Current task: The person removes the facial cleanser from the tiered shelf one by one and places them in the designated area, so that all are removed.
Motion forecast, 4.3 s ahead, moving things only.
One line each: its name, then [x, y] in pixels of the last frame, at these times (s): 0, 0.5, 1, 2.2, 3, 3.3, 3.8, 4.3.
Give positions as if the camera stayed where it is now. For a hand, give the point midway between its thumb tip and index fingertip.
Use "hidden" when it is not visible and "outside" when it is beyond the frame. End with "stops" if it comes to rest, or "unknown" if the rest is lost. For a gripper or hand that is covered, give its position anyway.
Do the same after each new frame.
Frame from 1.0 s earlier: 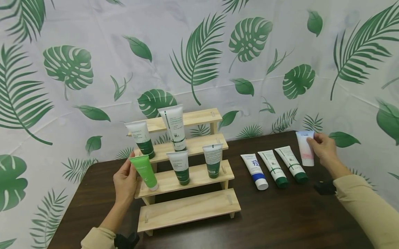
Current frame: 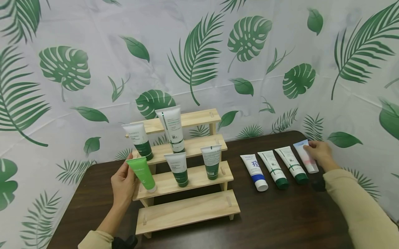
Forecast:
right hand: [309, 145] [308, 146] [307, 147] [309, 149] [311, 140] [295, 124] [246, 112] [212, 116]

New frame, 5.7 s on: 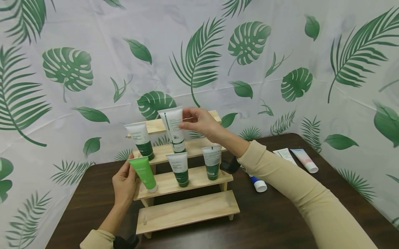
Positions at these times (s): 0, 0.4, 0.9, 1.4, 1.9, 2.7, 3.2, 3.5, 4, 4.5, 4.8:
tall white tube with green cap: [175, 130] [175, 130] [187, 128] [221, 120] [250, 136] [270, 199] [276, 220] [278, 225] stops
right hand: [180, 120] [179, 122] [192, 119] [225, 110] [255, 124] [271, 182] [273, 203] [274, 207] [273, 207] [275, 207] [277, 205]

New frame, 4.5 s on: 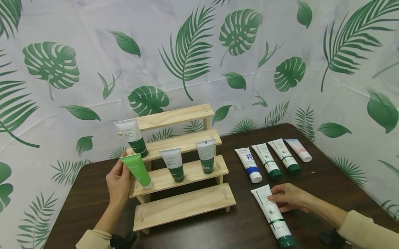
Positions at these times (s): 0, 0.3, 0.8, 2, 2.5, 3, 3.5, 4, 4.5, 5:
white and dark green cleanser tube: [133, 138] [133, 138] [133, 138] [133, 138] [132, 138] [132, 138] [133, 138] [141, 134] [168, 124] [207, 112]
right hand: [269, 197] [272, 196] [258, 149] [150, 124] [136, 126] [134, 128] [135, 128] [145, 125] [175, 115] [215, 103]

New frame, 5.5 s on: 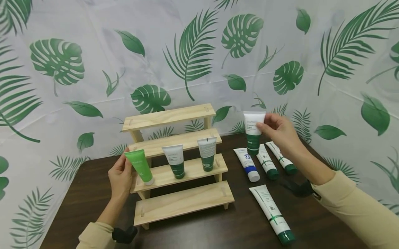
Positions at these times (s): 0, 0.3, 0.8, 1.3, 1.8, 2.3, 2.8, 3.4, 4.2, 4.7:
white and dark green cleanser tube: [253, 133] [273, 162] [285, 191] [289, 201] [289, 201] [289, 202] [292, 208] stops
right hand: [259, 122] [274, 151] [284, 177] [285, 186] [285, 189] [287, 188] [290, 179] [257, 148] [224, 141] [218, 140]

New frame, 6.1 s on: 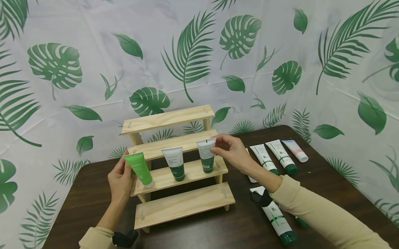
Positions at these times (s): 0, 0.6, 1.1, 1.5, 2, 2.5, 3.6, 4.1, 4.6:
white and dark green cleanser tube: [207, 156] [208, 156] [223, 153] [251, 153] [289, 164] [308, 184] [310, 195] stops
right hand: [213, 146] [213, 146] [231, 144] [258, 145] [294, 151] [308, 169] [305, 179] stops

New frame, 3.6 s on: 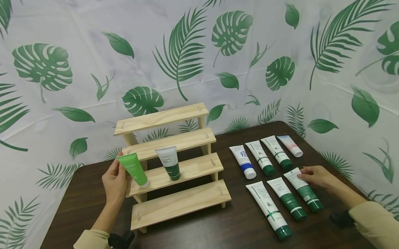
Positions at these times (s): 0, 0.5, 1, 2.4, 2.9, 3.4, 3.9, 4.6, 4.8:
right hand: [300, 174] [302, 175] [303, 175] [274, 146] [245, 141] [219, 140] [199, 144] [180, 148] [176, 150]

